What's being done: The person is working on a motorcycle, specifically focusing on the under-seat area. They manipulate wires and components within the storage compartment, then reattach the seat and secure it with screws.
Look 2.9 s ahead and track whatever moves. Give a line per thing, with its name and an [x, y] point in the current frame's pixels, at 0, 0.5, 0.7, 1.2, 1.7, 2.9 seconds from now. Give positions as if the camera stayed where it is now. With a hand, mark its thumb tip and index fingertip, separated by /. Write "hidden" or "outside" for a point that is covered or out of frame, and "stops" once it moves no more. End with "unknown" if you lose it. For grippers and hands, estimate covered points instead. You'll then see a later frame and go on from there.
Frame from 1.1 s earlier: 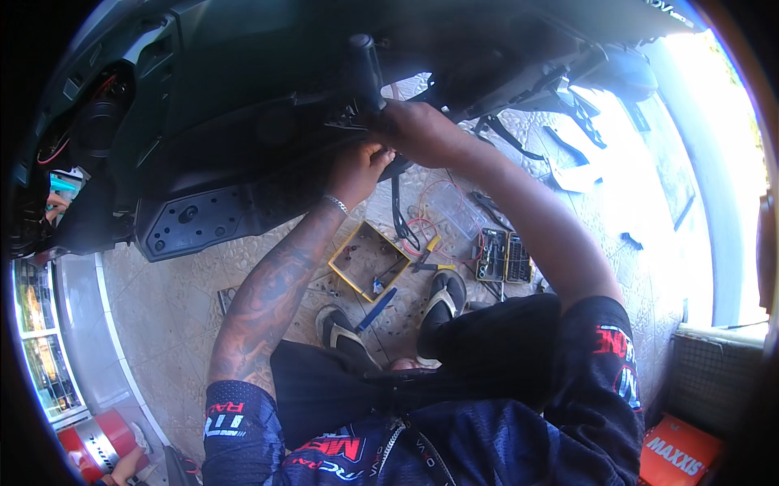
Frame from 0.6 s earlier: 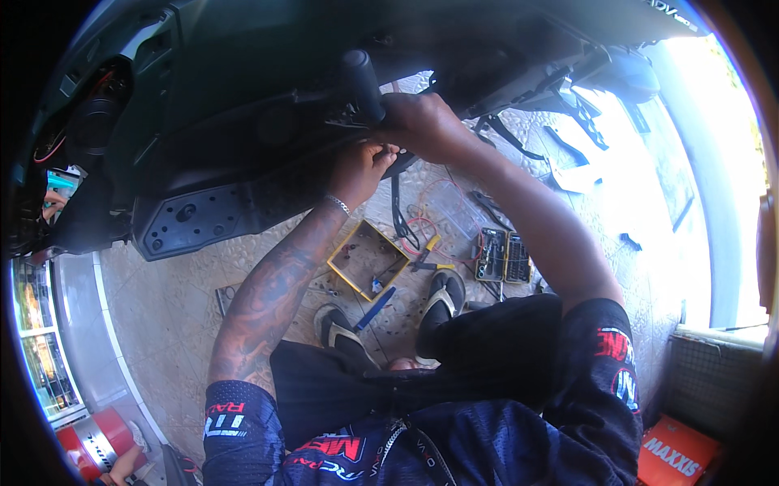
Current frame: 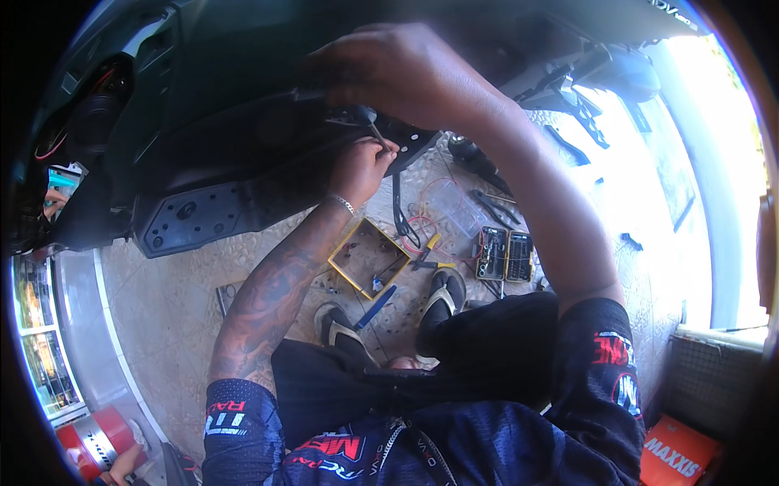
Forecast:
screwdriver with dark blue handle: [363, 109] [373, 103] [379, 104] [375, 96] [307, 85] [345, 80]
left hand: [394, 154]/[393, 152] [395, 154]/[394, 150] [395, 156]/[393, 150] [393, 150]/[389, 146] [358, 160]/[361, 165] [374, 186]/[378, 191]
right hand: [337, 95]/[316, 49] [346, 84]/[349, 46] [348, 85]/[359, 54] [330, 59]/[366, 41] [436, 135]/[434, 143] [426, 43]/[449, 13]

